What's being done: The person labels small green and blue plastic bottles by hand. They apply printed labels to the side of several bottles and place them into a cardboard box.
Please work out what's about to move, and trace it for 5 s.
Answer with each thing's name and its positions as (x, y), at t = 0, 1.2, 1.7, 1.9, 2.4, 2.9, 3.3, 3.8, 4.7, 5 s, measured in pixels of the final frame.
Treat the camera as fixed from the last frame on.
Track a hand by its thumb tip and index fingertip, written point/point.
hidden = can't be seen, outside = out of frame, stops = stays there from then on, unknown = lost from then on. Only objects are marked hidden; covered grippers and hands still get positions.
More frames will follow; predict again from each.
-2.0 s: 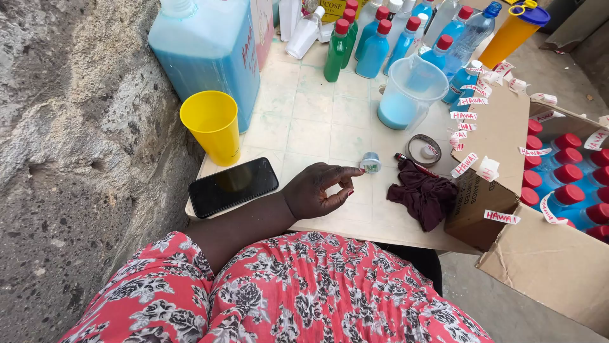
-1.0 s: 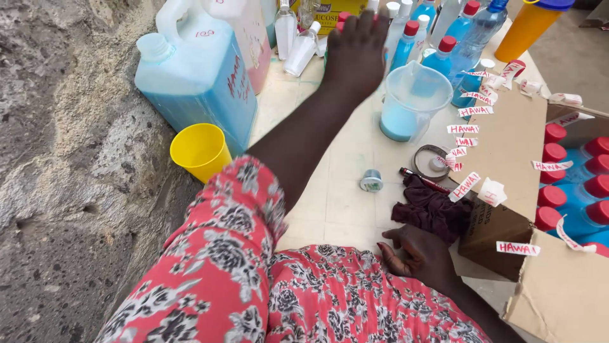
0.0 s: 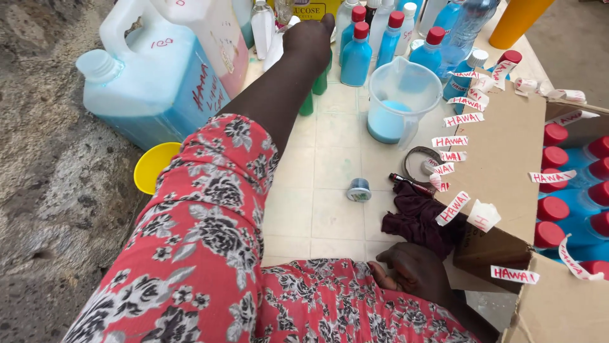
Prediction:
green bottle with red cap: (305, 99) (273, 271) (264, 267) stops
green bottle with red cap: (320, 81) (316, 252) (314, 249) (322, 241) (324, 220) (315, 190) (315, 186) (313, 185) (315, 183) (314, 179)
green bottle with red cap: (328, 61) (360, 235) (352, 234) (357, 234) (363, 229) (370, 226) (373, 215) (363, 228) stops
white label with red lettering: (483, 215) (483, 215) (483, 215) (483, 215) (483, 215) (483, 215) (483, 215) (483, 215) (421, 277) (371, 274)
left hand: (314, 49)/(324, 21) (337, 234)/(349, 212) (334, 236)/(333, 228) (339, 229)/(339, 214) (330, 211)/(329, 193) (323, 177)/(318, 160) (320, 180)/(320, 158) (316, 177)/(312, 163) (318, 174)/(316, 157) (310, 174)/(293, 137)
right hand: (371, 262)/(379, 262) (346, 243)/(356, 221) (356, 239)/(362, 229) (352, 241)/(361, 238) (362, 231)/(371, 212) (366, 234)/(370, 218) (363, 245)/(385, 209) outside/(402, 339) (407, 278)/(421, 283) (364, 279)/(369, 275)

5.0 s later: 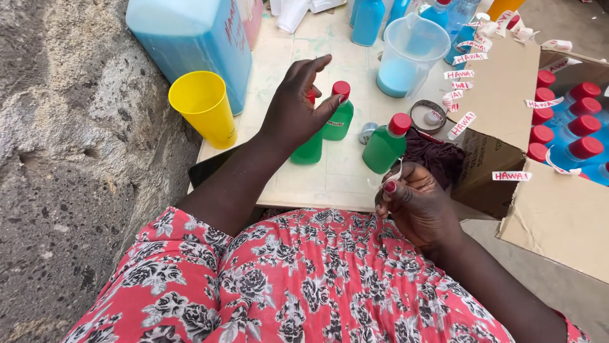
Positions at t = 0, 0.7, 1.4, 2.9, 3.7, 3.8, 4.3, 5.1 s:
green bottle with red cap: (307, 143) (311, 146) (310, 143) (310, 143) (307, 163) (307, 169) (309, 160) (326, 157)
white label with red lettering: (392, 177) (343, 174) (328, 168) (312, 163) (309, 177) (309, 185) (314, 174) (314, 169)
left hand: (338, 97)/(328, 58) (324, 151)/(313, 116) (330, 180)/(327, 174) (306, 166)/(299, 168) (295, 173)/(299, 152) (294, 177)/(299, 157) (301, 170)/(301, 155) (313, 176)/(316, 141)
right hand: (385, 183)/(389, 181) (350, 186)/(339, 175) (336, 178)/(334, 166) (325, 160)/(336, 160) (324, 175)/(330, 169) (325, 179)/(330, 173) (332, 171)/(331, 153) (322, 175)/(326, 159)

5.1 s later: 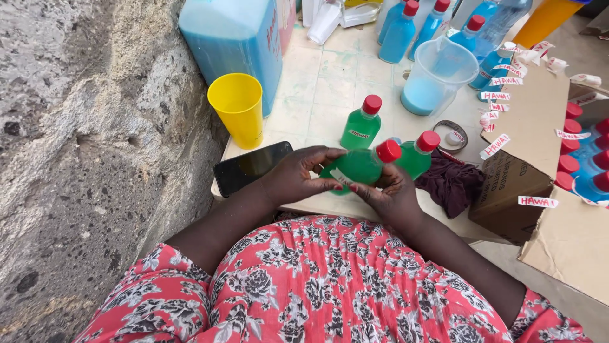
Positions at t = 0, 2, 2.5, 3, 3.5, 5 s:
green bottle with red cap: (358, 167) hidden hidden outside outside hidden
white label with red lettering: (342, 177) hidden hidden outside hidden hidden
left hand: (341, 184)/(347, 150) (381, 150)/(367, 106) (545, 221)/(574, 216) (532, 222)/(582, 210) (440, 194)/(461, 193) (363, 167)/(377, 152)

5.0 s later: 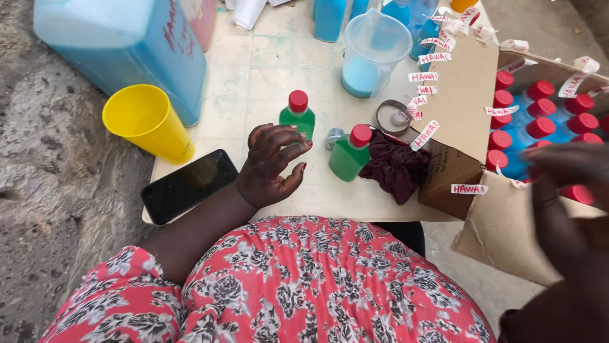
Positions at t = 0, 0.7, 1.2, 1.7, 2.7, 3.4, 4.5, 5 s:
green bottle with red cap: (297, 117) (300, 125) (390, 206) outside (606, 167) stops
green bottle with red cap: (350, 154) (350, 154) (350, 154) (350, 154) (345, 157) (331, 168) (336, 161) (334, 162)
white label with red lettering: (424, 135) (424, 135) (424, 135) (424, 135) (424, 135) (451, 123) (350, 178) (347, 173)
left hand: (303, 163)/(312, 146) (305, 145)/(294, 118) (355, 214)/(374, 165) (358, 175)/(341, 117) (351, 175)/(344, 139) (340, 178)/(343, 146) (338, 171)/(337, 147) (339, 179)/(333, 149)
right hand: (544, 170)/(531, 158) (348, 202)/(360, 175) (406, 231)/(423, 189) outside (544, 137)/(559, 124) (452, 116)/(461, 115) (350, 185)/(355, 193) (350, 178)/(345, 171)

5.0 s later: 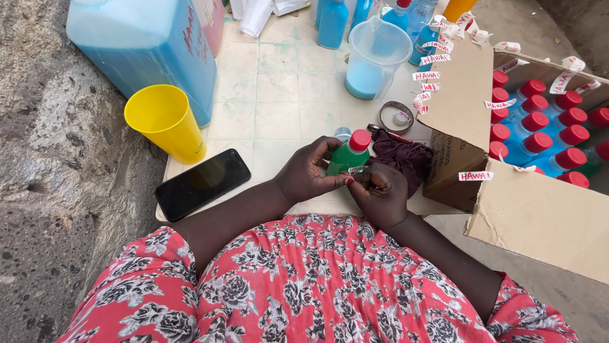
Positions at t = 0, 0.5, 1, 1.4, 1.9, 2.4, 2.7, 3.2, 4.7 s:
green bottle with red cap: (348, 156) (350, 155) (350, 161) (356, 164) (494, 180) outside outside (597, 179) (597, 179)
white label with red lettering: (358, 170) (352, 172) (347, 178) (412, 178) (504, 178) outside hidden hidden hidden
small translucent plastic cup: (342, 134) (342, 134) (342, 134) (342, 134) (342, 134) (342, 134) (342, 134) (342, 134) (357, 130)
left hand: (349, 176)/(342, 148) (348, 172)/(344, 148) (345, 169)/(348, 147) (348, 173)/(352, 140) (338, 169)/(344, 138) (340, 173)/(349, 150) (344, 173)/(350, 158) (342, 165)/(346, 150) (357, 138)/(361, 103)
right hand: (360, 175)/(355, 168) (353, 173)/(362, 166) (354, 178)/(364, 163) (356, 182)/(377, 144) (490, 206)/(520, 178) outside (588, 177)/outside unknown

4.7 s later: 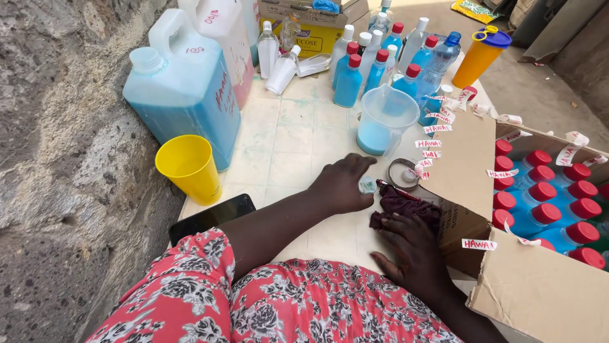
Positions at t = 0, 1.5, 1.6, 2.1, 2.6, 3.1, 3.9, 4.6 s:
clear plastic measuring jug: (385, 121) (385, 121) (385, 121) (385, 121) (357, 111) (278, 92) stops
blue bottle with red cap: (348, 83) (348, 83) (348, 83) (348, 83) (348, 83) (348, 83) (352, 60) (319, 150)
left hand: (367, 193)/(372, 161) (406, 182)/(407, 150) (417, 191)/(415, 161) (380, 149)/(369, 113) (347, 119)/(341, 116) (275, 106)/(272, 96) (361, 84)/(365, 55) (317, 132)/(328, 125)

